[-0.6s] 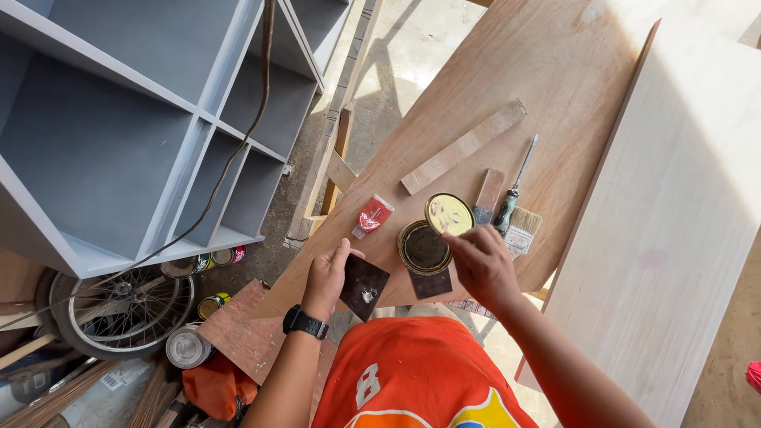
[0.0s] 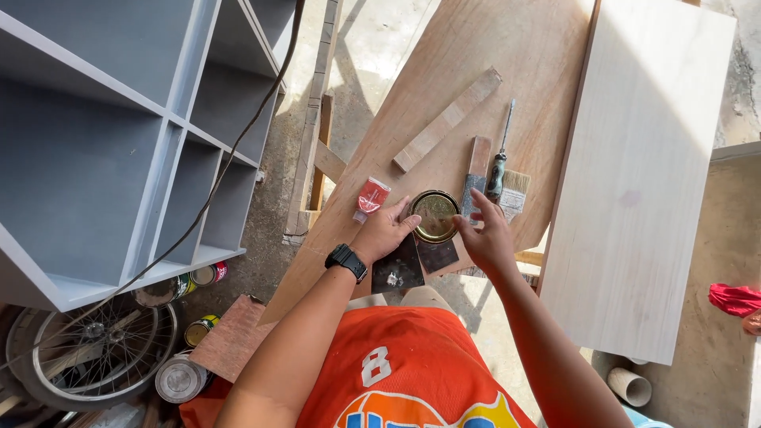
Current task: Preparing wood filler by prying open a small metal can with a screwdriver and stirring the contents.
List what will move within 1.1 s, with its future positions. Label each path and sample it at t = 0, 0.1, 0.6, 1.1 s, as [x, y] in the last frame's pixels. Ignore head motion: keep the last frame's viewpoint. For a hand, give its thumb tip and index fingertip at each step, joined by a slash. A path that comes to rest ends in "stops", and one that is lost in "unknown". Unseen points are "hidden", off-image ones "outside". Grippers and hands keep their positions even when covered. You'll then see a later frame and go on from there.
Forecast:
small metal can: [434, 219] [435, 218] [417, 229] [323, 251]
round metal can lid: [434, 215] [435, 215] [418, 226] [327, 257]
black scraper plate with a dab of filler: [396, 266] [399, 266] [378, 282] [300, 314]
left hand: [418, 218]/[412, 198] [419, 219]/[414, 196] [400, 229]/[398, 208] [304, 261]/[307, 241]
right hand: [450, 222]/[466, 197] [446, 220]/[458, 198] [436, 231]/[435, 215] [351, 246]/[346, 237]

